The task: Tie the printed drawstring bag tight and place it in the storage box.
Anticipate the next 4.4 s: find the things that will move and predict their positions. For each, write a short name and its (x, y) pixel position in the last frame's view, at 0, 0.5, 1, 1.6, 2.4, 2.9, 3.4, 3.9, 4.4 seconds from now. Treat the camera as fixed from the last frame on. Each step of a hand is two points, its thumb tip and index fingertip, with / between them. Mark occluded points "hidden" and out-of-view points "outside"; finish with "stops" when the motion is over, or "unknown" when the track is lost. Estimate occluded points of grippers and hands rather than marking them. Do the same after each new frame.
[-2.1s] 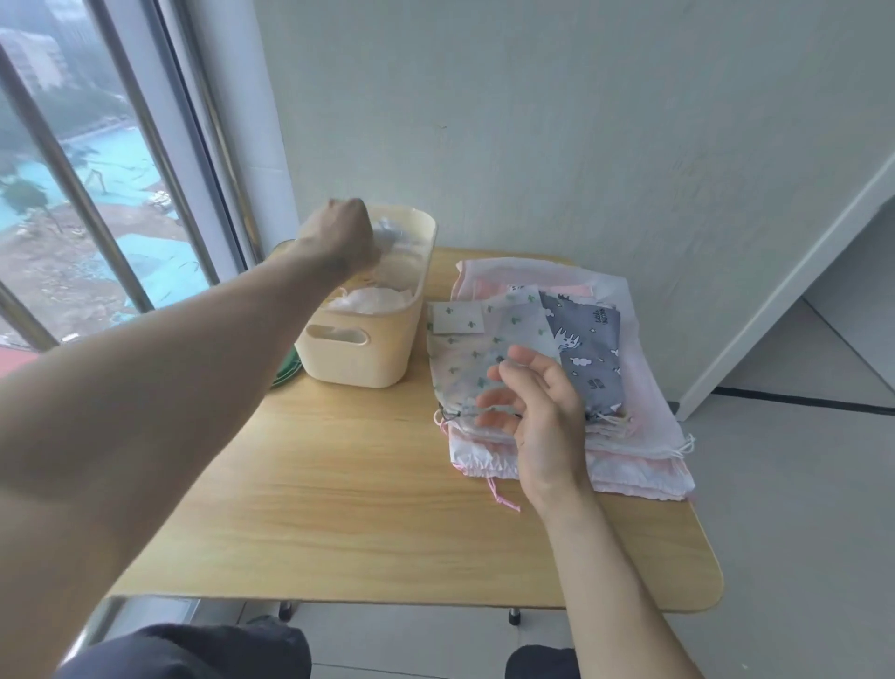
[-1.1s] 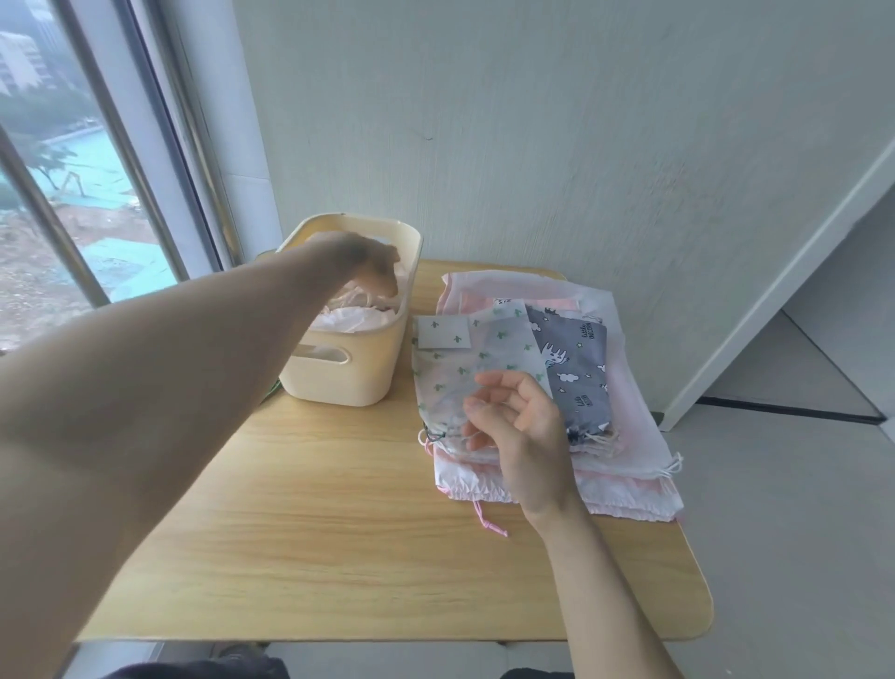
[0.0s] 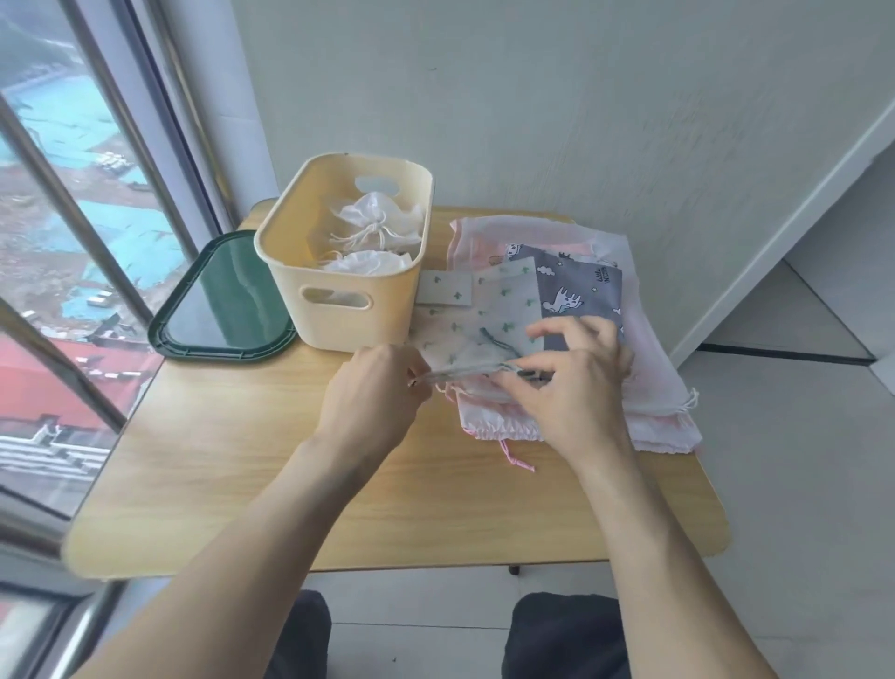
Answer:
green cactus-print drawstring bag: (475, 319) (472, 341) (473, 344) (471, 335) (468, 369) (461, 376) (465, 375) (469, 389) (478, 405)
left hand: (420, 377)/(425, 372) (393, 369)/(405, 364) (389, 388)/(393, 399) (362, 319)/(376, 337) (419, 372)/(412, 405) (386, 360)/(373, 392) (347, 337)/(307, 366) (383, 313)/(390, 336) (467, 437)/(453, 463)
right hand: (491, 374)/(507, 369) (501, 412)/(509, 394) (551, 398)/(555, 420) (594, 349)/(601, 383) (521, 363)/(530, 402) (527, 398)/(560, 428) (502, 419)/(517, 454) (474, 470)/(522, 493) (469, 487)/(507, 511)

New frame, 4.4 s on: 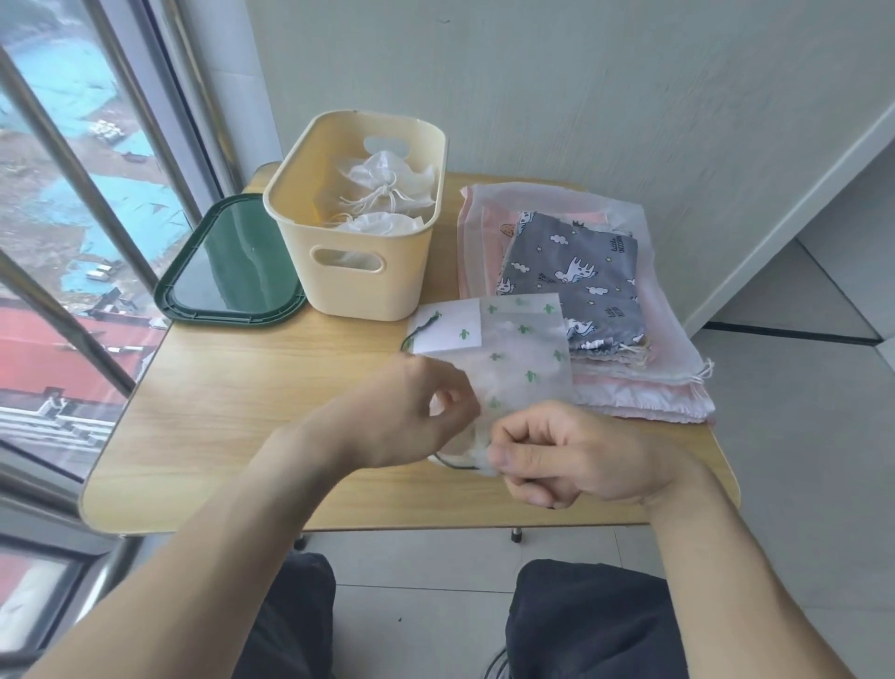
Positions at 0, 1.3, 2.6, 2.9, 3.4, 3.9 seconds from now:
green cactus-print drawstring bag: (496, 368) (495, 378) (483, 386) (487, 388) (489, 393) (494, 395)
left hand: (484, 401)/(468, 427) (490, 447)/(475, 445) (455, 388)/(453, 392) (466, 365)/(430, 384) (475, 430)/(461, 463) (516, 433)/(491, 465)
right hand: (488, 448)/(527, 472) (552, 294)/(542, 295) (491, 419)/(499, 434) (492, 420)/(502, 429) (527, 389)/(547, 416) (517, 443)/(537, 466)

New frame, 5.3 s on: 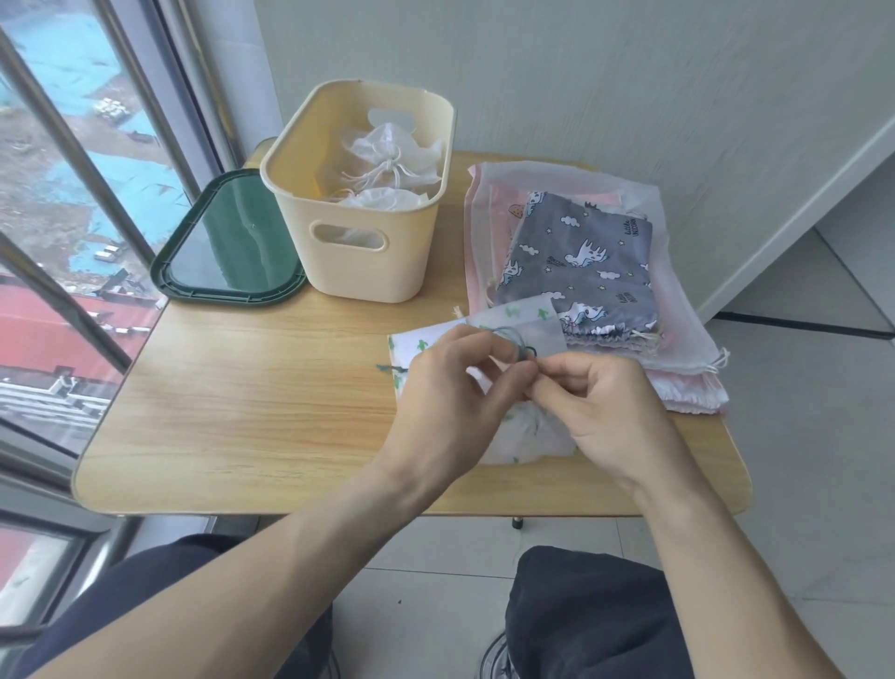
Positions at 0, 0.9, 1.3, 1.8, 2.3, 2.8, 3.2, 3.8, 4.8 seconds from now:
green cactus-print drawstring bag: (501, 378) (503, 397) (490, 396) (490, 372) (488, 373) (493, 359) (493, 343) (494, 363) (470, 373)
left hand: (529, 365)/(520, 373) (513, 372)/(471, 394) (489, 323)/(490, 341) (531, 411)/(463, 422) (524, 399)/(516, 406) (537, 380)/(512, 366) (528, 382)/(539, 386) (507, 382)/(498, 402) (497, 378)/(494, 392)
right hand: (520, 372)/(508, 369) (514, 354)/(530, 410) (505, 361)/(493, 405) (518, 352)/(496, 395) (516, 356)/(487, 374) (530, 338)/(504, 357) (534, 351)/(506, 354) (507, 403)/(524, 328) (506, 390)/(503, 408)

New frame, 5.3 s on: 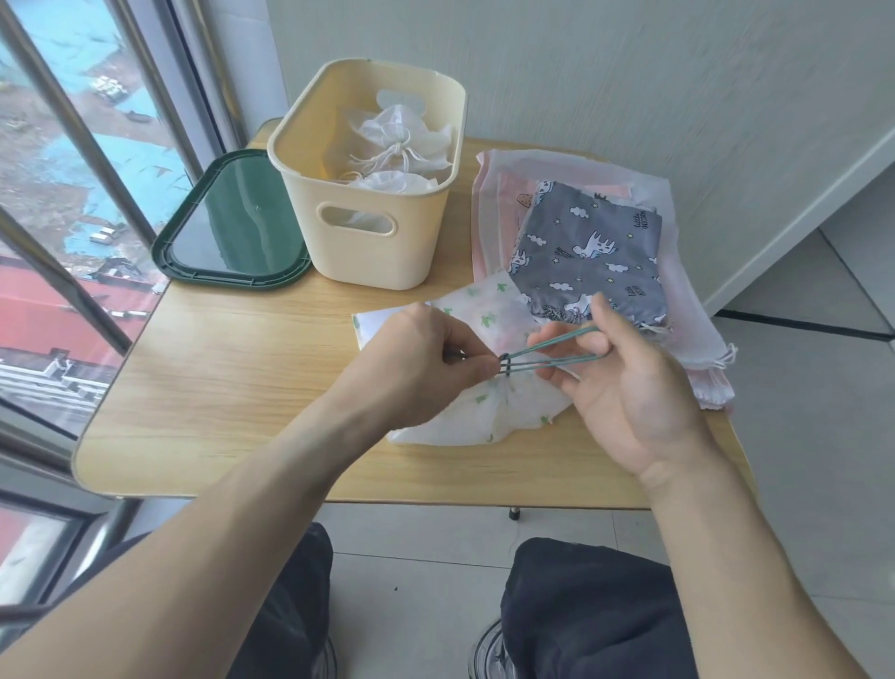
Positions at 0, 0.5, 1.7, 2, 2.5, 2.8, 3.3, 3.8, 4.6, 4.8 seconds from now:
green cactus-print drawstring bag: (482, 375) (484, 371) (483, 361) (468, 380) (468, 392) (470, 399) (473, 401) (474, 407) (473, 419) (475, 425)
left hand: (495, 358)/(491, 372) (475, 351)/(474, 368) (471, 332)/(454, 372) (480, 307)/(465, 360) (494, 333)/(504, 367) (490, 355)/(499, 385) (493, 311)/(472, 357) (497, 340)/(495, 368) (517, 414)/(538, 436) (524, 397)/(522, 422)
right hand: (593, 296)/(606, 356) (666, 289)/(639, 295) (529, 364)/(530, 376) (497, 387)/(500, 399) (513, 363)/(543, 407) (526, 353)/(531, 399) (521, 355)/(532, 401) (520, 360)/(524, 403) (509, 376)/(528, 372) (520, 360)/(537, 365)

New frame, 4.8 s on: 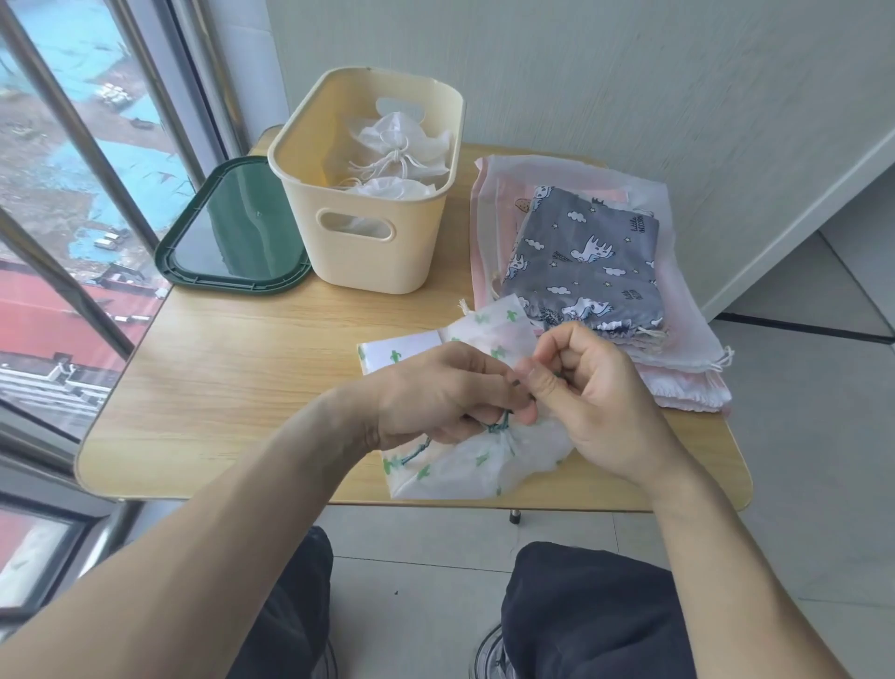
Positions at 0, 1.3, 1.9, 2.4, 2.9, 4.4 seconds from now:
green cactus-print drawstring bag: (473, 427) (470, 423) (462, 414) (463, 420) (463, 413) (461, 410)
left hand: (521, 400)/(519, 424) (515, 371)/(511, 398) (512, 346)/(495, 365) (524, 361)/(491, 375) (513, 351)/(481, 362) (478, 343)/(454, 357)
right hand: (516, 363)/(534, 368) (520, 353)/(522, 366) (500, 390)/(507, 398) (502, 404)/(517, 420) (503, 390)/(502, 401) (511, 413)/(522, 428)

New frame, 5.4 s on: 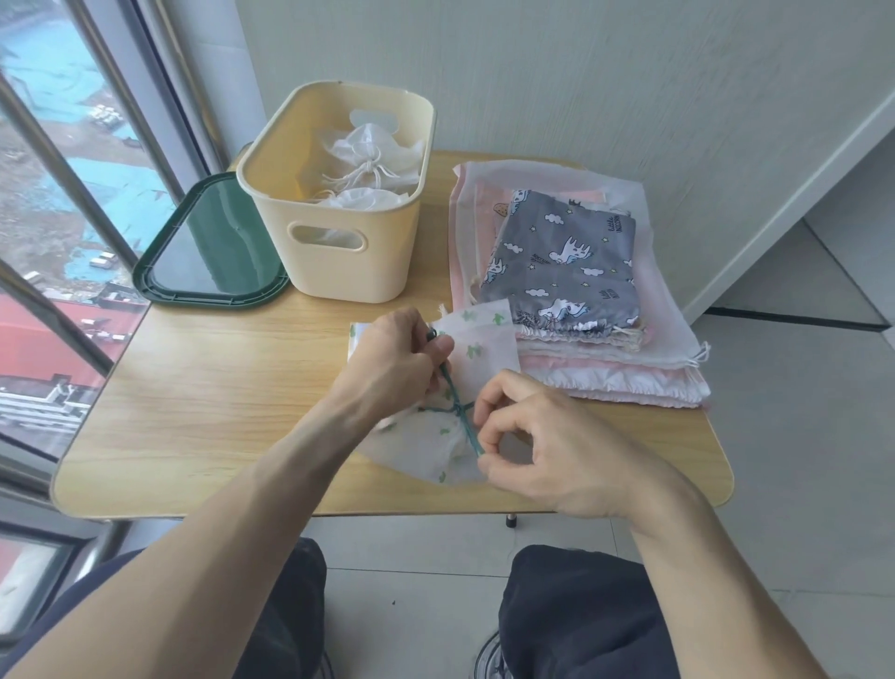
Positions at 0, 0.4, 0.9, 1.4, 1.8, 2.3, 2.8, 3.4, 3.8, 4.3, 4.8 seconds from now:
green cactus-print drawstring bag: (447, 403) (448, 387) (442, 378) (457, 411) (456, 350) (357, 66) (384, 170) (400, 188) (394, 195) (370, 194) (370, 194)
left hand: (439, 337)/(422, 351) (497, 403)/(480, 373) (452, 313)/(458, 323) (468, 384)/(437, 341) (441, 321)/(416, 315) (297, 37)/outside (296, 170)/(291, 160) (382, 219)/(375, 214) (368, 209)/(358, 200) (515, 283)/(520, 265) (498, 292)/(503, 292)
right hand: (477, 456)/(500, 473) (486, 367)/(492, 380) (487, 406)/(500, 382) (520, 377)/(505, 336) (473, 341)/(526, 272) (491, 322)/(528, 284) (482, 318)/(526, 284) (480, 327)/(518, 297) (511, 315)/(523, 301) (618, 316)/(610, 285) (585, 322)/(594, 306)

